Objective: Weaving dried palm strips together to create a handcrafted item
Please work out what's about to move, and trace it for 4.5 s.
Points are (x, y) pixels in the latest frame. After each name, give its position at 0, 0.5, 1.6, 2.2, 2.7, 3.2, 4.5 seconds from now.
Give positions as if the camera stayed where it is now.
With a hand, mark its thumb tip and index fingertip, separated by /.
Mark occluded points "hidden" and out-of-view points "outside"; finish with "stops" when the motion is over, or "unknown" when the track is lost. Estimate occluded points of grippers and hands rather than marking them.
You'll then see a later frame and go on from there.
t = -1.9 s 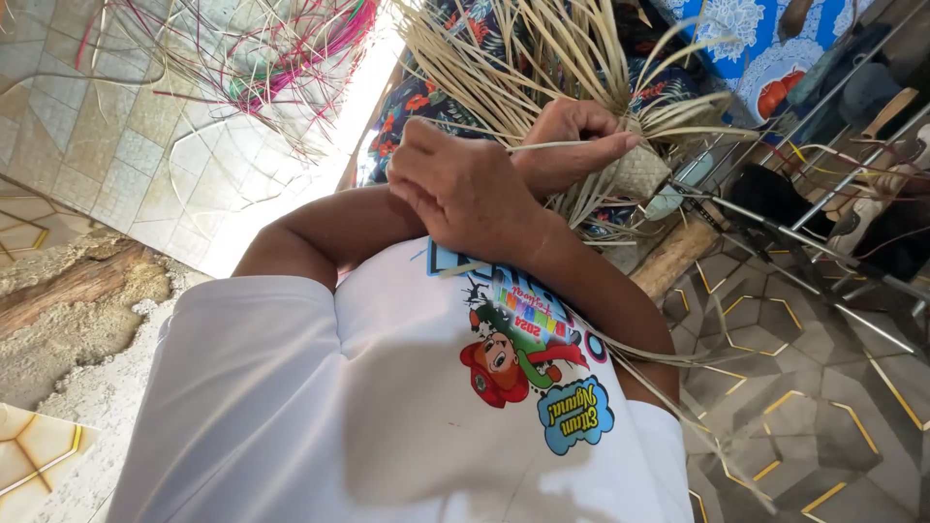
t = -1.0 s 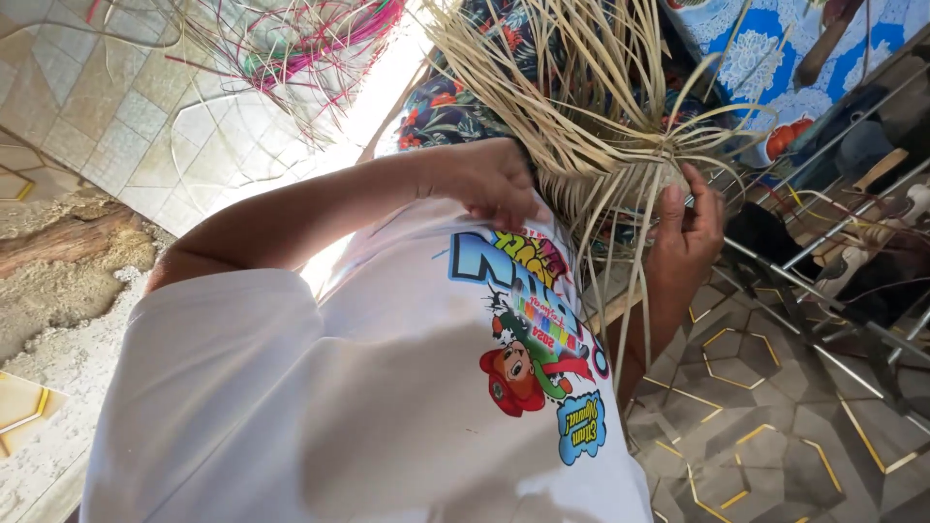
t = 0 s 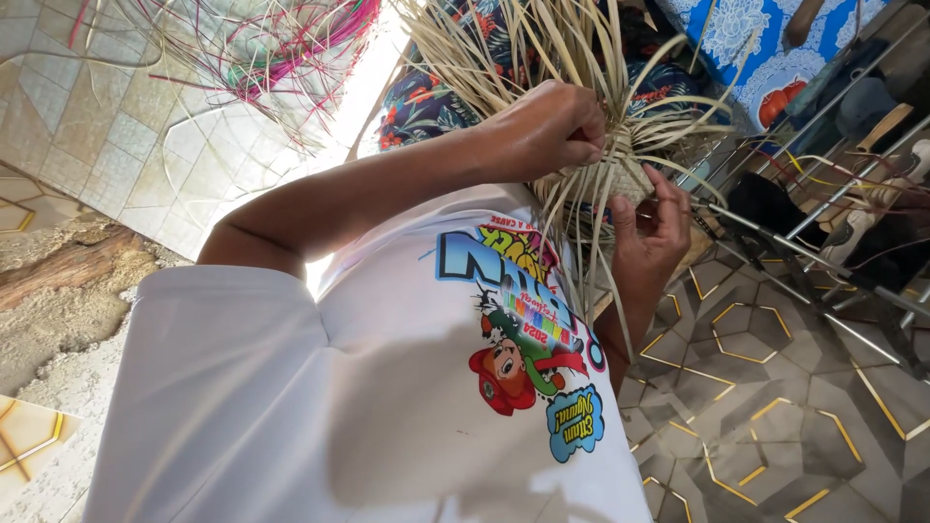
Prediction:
left hand: (593, 152)/(570, 164) (586, 163)/(565, 176) (613, 175)/(602, 173) (608, 172)/(597, 180) (596, 168)/(589, 180) (602, 154)/(601, 165) (593, 168)/(589, 180)
right hand: (618, 192)/(645, 168) (625, 186)/(622, 175) (598, 190)/(604, 191) (605, 205)/(610, 209) (639, 159)/(626, 160) (616, 153)/(635, 153) (702, 173)/(705, 172)

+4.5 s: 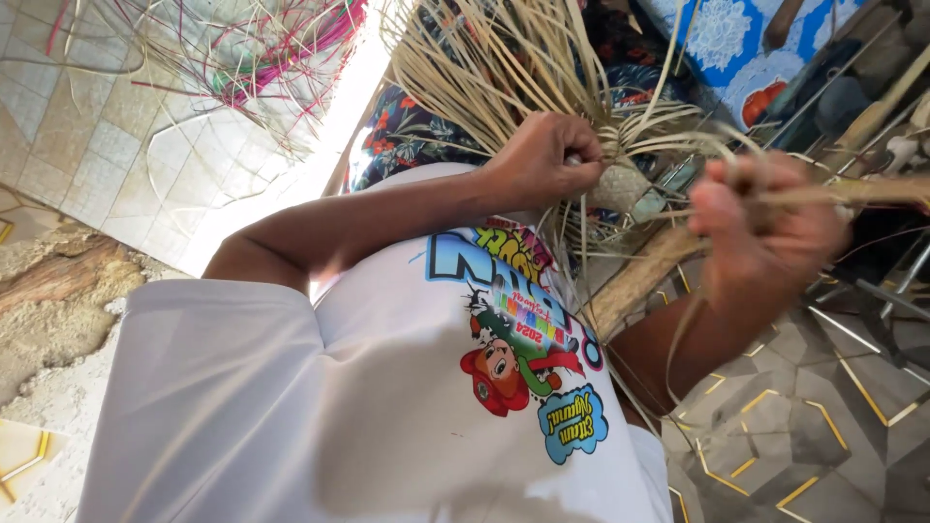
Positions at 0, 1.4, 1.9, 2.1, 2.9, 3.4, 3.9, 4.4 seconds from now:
woven palm piece with long loose strips: (613, 154) (611, 144) (610, 142) (609, 136) (617, 134) (646, 153) (624, 159) (606, 155)
left hand: (586, 170)/(582, 183) (596, 164)/(583, 177) (606, 176)/(588, 173) (607, 171)/(585, 170) (614, 159)/(600, 168) (631, 162)/(612, 170) (619, 160)/(605, 181) (541, 107)/(523, 138)
right hand: (694, 175)/(697, 174) (916, 448)/outside (612, 176)/(624, 158) (616, 175)/(612, 146) (620, 149)/(635, 171) (406, 211)/(407, 210) (478, 244)/(439, 242) (634, 177)/(637, 161)

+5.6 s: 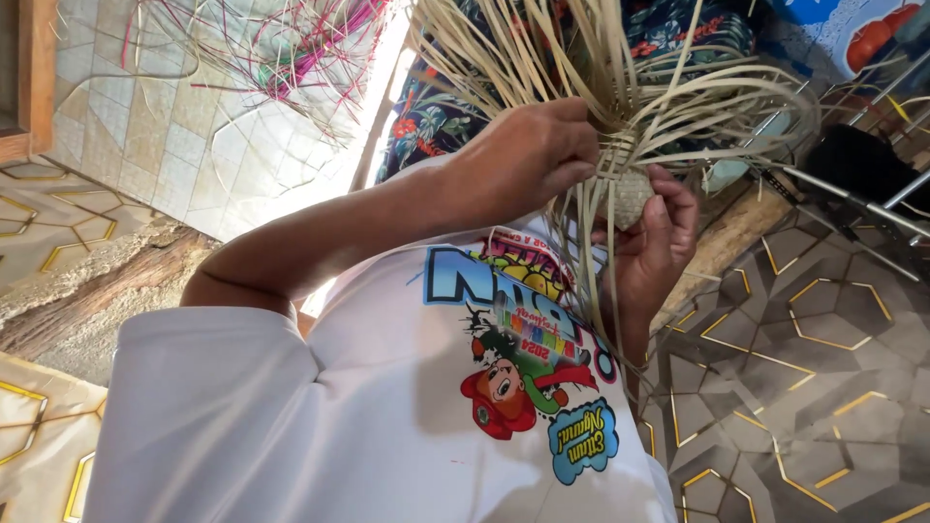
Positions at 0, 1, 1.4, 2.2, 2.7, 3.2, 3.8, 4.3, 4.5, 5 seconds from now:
woven palm piece with long loose strips: (620, 160) (638, 139) (636, 132) (626, 124) (631, 125) (627, 124) (632, 111) (633, 115) stops
left hand: (595, 165)/(589, 173) (600, 165)/(594, 176) (608, 155)/(609, 160) (601, 161)/(595, 166) (612, 154)/(603, 158) (617, 150)/(608, 149) (608, 134)/(612, 141) (608, 130)/(589, 149) (615, 135)/(616, 143) (624, 135)/(619, 143)
right hand: (662, 199)/(656, 190) (673, 187)/(680, 177) (656, 176)/(669, 168) (587, 189)/(585, 187) (593, 188)/(595, 188) (635, 157)/(629, 163) (623, 141)/(639, 147) (715, 184)/(703, 196) (622, 165)/(627, 180) (655, 127)/(653, 135)

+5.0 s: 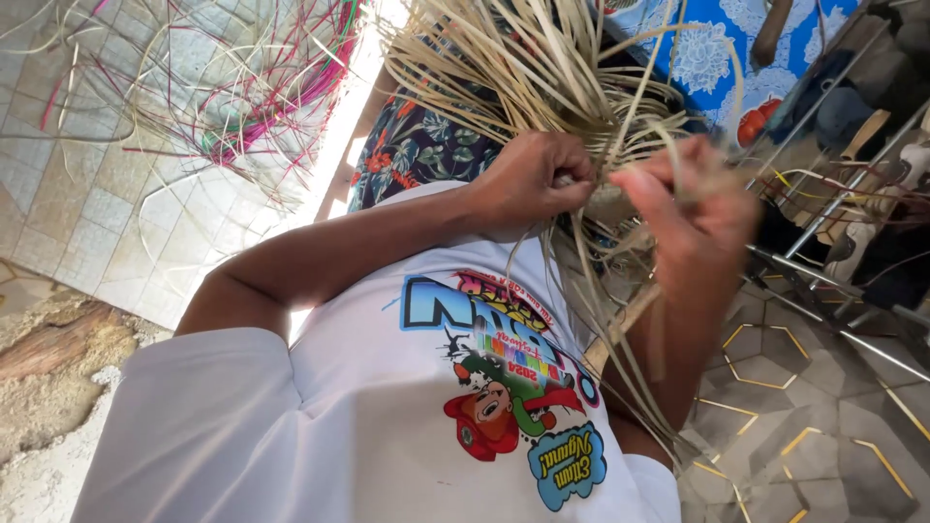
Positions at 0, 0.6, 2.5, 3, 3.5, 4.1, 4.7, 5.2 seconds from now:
woven palm piece with long loose strips: (607, 163) (602, 148) (617, 138) (624, 153) (605, 164) (610, 152) (610, 143) (609, 143)
left hand: (591, 184)/(587, 192) (592, 185)/(582, 189) (604, 169)/(573, 179) (603, 173)/(575, 170) (600, 181)/(574, 188) (612, 171)/(587, 158) (615, 170)/(600, 171) (612, 171)/(621, 159)
right hand: (628, 172)/(625, 180) (605, 136)/(619, 138) outside (627, 190)/(648, 154) (616, 202)/(625, 209) (666, 166)/(656, 172) (612, 167)/(617, 146) (607, 176)/(617, 163)

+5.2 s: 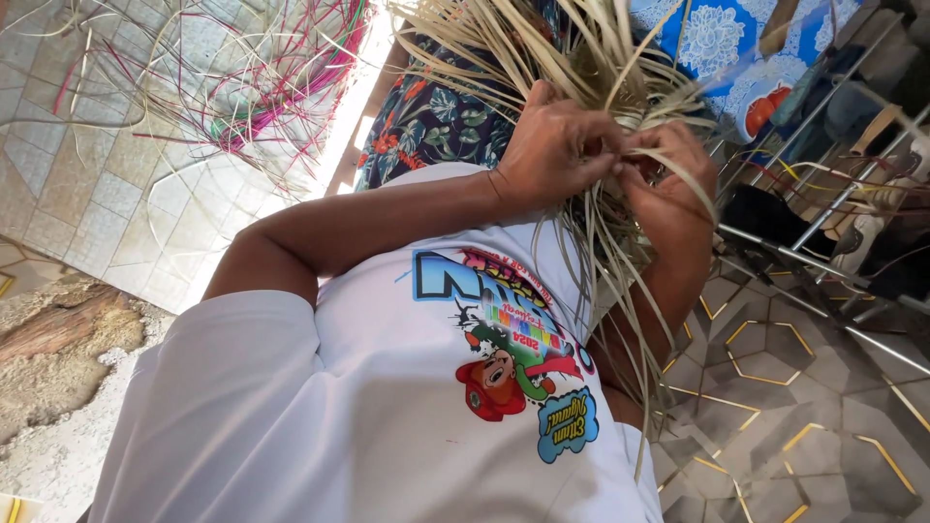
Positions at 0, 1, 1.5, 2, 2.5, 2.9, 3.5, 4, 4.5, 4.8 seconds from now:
woven palm piece with long loose strips: (622, 128) (626, 135) (620, 136) (602, 135) (589, 135) (582, 134) (568, 119) (571, 136) (595, 134) (592, 134)
left hand: (623, 156)/(633, 143) (620, 145)/(586, 156) (507, 128)/(488, 178) (582, 138)/(570, 154) (571, 153)/(545, 166) (554, 151)/(546, 165) (533, 152)/(531, 175) (552, 165)/(549, 176) (578, 164)/(566, 175) (578, 164)/(564, 174)
right hand: (618, 162)/(629, 148) (447, 202)/(466, 199) (650, 174)/(649, 164) (618, 168)/(633, 177) (618, 168)/(623, 156) (612, 175)/(619, 168) (557, 130)/(552, 129) (562, 190)/(562, 203) (573, 199)/(574, 193) (592, 200)/(587, 211)

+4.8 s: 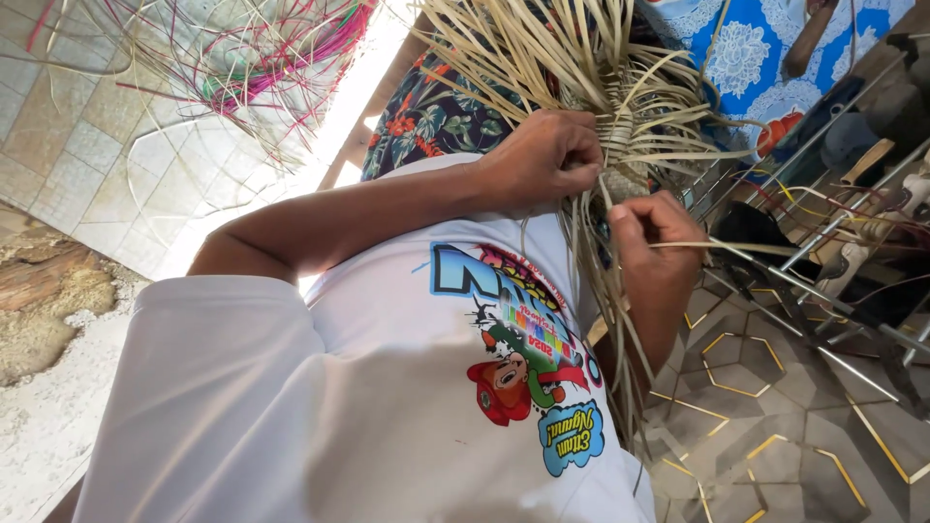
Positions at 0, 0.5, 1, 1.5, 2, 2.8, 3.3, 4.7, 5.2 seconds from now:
woven palm piece with long loose strips: (620, 142) (620, 138) (612, 124) (614, 142) (616, 136) (605, 137) (610, 134) (623, 130) (616, 125)
left hand: (601, 170)/(585, 179) (604, 169)/(596, 178) (594, 157)/(599, 169) (594, 162)/(584, 172) (597, 155)/(590, 168) (580, 159)/(576, 168) (592, 153)/(577, 164) (610, 142)/(579, 161) (615, 145)/(609, 149)
right hand: (614, 210)/(607, 220) (627, 146)/(618, 155) (616, 139)/(627, 115) (629, 213)/(621, 223) (590, 198)/(582, 193) (627, 169)/(627, 166) (609, 118)/(615, 116) unknown

